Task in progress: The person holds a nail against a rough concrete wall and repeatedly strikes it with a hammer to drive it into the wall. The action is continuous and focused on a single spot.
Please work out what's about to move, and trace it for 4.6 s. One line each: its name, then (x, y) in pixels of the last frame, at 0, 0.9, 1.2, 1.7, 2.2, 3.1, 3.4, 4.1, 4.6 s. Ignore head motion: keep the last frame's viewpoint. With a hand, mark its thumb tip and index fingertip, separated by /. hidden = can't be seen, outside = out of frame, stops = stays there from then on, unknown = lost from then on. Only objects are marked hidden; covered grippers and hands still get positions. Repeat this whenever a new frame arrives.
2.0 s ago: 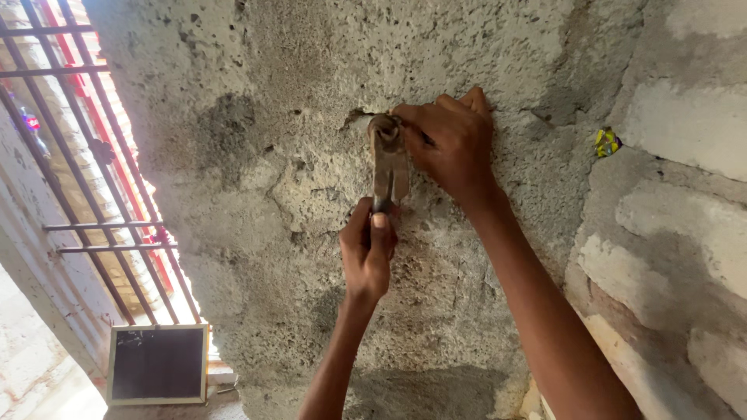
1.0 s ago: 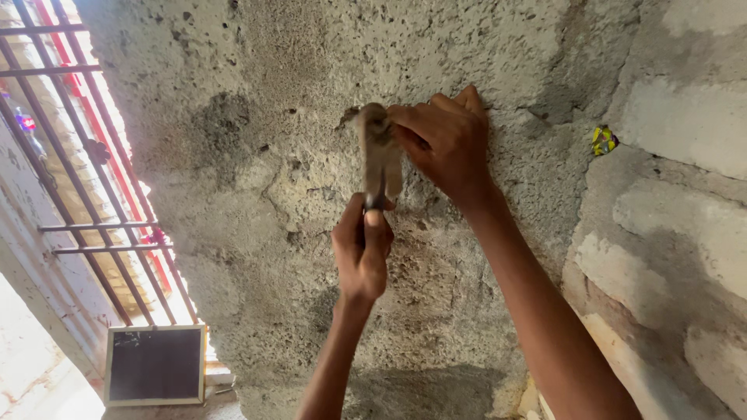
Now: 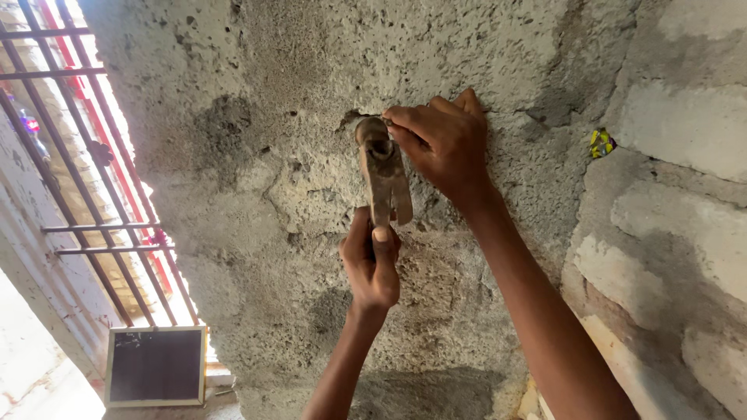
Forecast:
claw hammer with dark handle: (384, 190) (372, 190) (387, 179) (390, 182) (393, 182) (376, 189) (399, 184) (384, 188) (348, 197)
small metal nail: (386, 121) (383, 119) hidden hidden hidden (386, 123) (386, 122) (385, 121) (401, 127)
left hand: (380, 228)/(391, 233) (375, 229)/(389, 230) (380, 221)/(396, 225) (380, 221)/(395, 227) (382, 220)/(394, 223) (375, 229)/(389, 233) (385, 223)/(394, 232) (380, 226)/(396, 232) (358, 235)/(381, 224)

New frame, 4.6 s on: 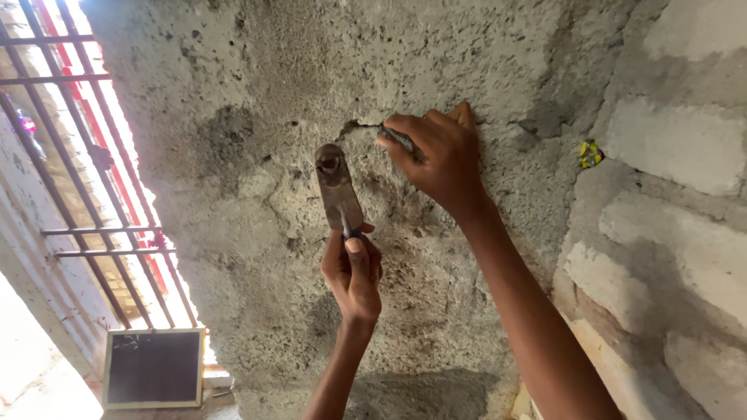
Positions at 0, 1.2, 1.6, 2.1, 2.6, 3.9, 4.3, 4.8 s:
claw hammer with dark handle: (341, 204) (449, 135) (439, 140) (441, 155) (434, 183) (436, 189) (416, 173) (427, 174)
small metal nail: (392, 135) (372, 118) (372, 118) (374, 125) stops
left hand: (350, 242)/(373, 230) (356, 144)/(365, 153) (390, 138)/(372, 99) (381, 136)/(369, 114) (380, 135)/(375, 122) stops
right hand: (380, 141)/(392, 126) (439, 152)/(419, 135) (434, 156)/(411, 144) (440, 170)/(424, 157) (425, 202)/(406, 187) (423, 216)/(414, 206) (402, 194)/(393, 194) (414, 194)/(403, 182)

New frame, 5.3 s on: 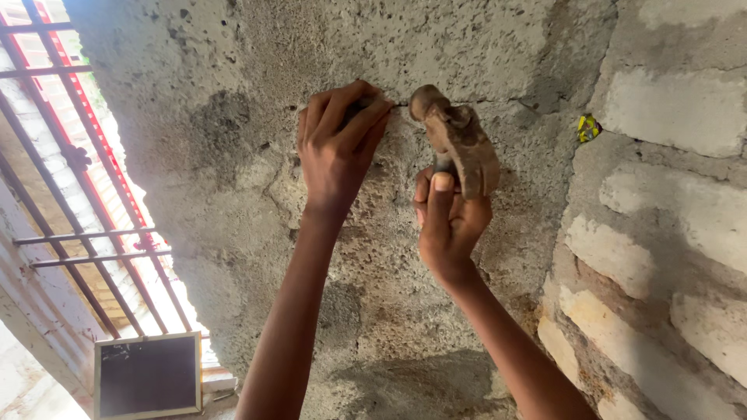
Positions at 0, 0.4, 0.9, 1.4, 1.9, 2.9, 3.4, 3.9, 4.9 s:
claw hammer with dark handle: (453, 156) (445, 154) (433, 149) (435, 156) (449, 158) (454, 157) (423, 148) (455, 166) (431, 147)
right hand: (440, 177)/(428, 177) (433, 174)/(422, 161) (425, 167)/(414, 166) (426, 178)/(424, 162) (436, 182)/(423, 181) (446, 178)/(436, 150) (416, 173)/(404, 167) (443, 189)/(442, 159) (422, 168)/(415, 142)

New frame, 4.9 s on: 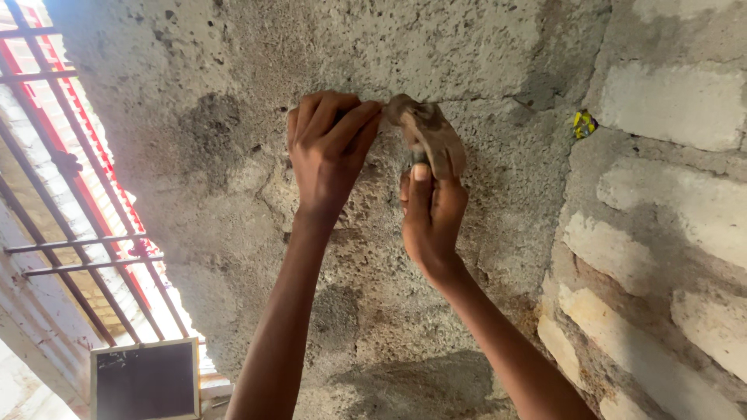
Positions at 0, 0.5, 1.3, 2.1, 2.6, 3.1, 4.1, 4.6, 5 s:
claw hammer with dark handle: (427, 147) (434, 157) (435, 149) (444, 162) (427, 155) (438, 159) (453, 162) (440, 162) (434, 165)
right hand: (419, 168)/(411, 142) (427, 174)/(420, 149) (424, 168)/(414, 148) (435, 183)/(424, 162) (420, 175)/(411, 155) (426, 179)/(426, 149) (441, 188)/(424, 164) (433, 184)/(431, 156) (423, 188)/(429, 164)

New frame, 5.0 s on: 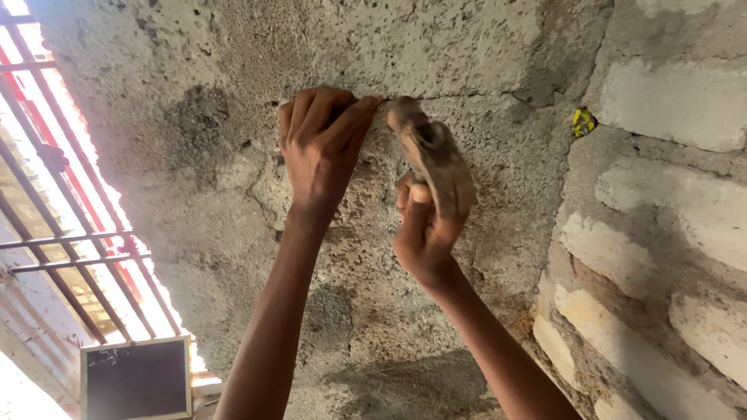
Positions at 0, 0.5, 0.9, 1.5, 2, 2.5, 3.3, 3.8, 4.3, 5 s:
claw hammer with dark handle: (430, 162) (449, 159) (438, 161) (417, 149) (434, 156) (437, 158) (414, 148) (434, 156) (444, 155) (437, 159)
right hand: (419, 186)/(424, 161) (437, 185)/(430, 157) (426, 188)/(423, 161) (415, 175)/(417, 145) (419, 179)/(414, 154) (420, 185)/(432, 158) (405, 172)/(396, 154) (416, 180)/(419, 159) (428, 186)/(430, 164) (424, 184)/(427, 158)

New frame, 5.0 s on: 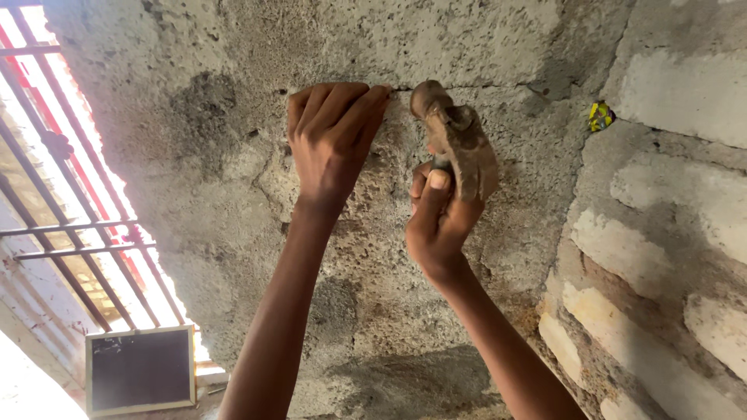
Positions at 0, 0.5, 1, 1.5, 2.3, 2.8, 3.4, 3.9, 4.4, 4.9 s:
claw hammer with dark handle: (451, 148) (459, 152) (443, 151) (433, 137) (439, 143) (456, 155) (449, 152) (451, 153) (448, 152) (425, 141)
right hand: (436, 175)/(440, 148) (441, 178)/(434, 159) (428, 171)/(426, 145) (433, 157)/(430, 124) (428, 167)/(427, 136) (443, 179)/(434, 152) (438, 183)/(456, 153) (438, 182)/(459, 149) (436, 181)/(453, 153) (416, 167)/(413, 138)

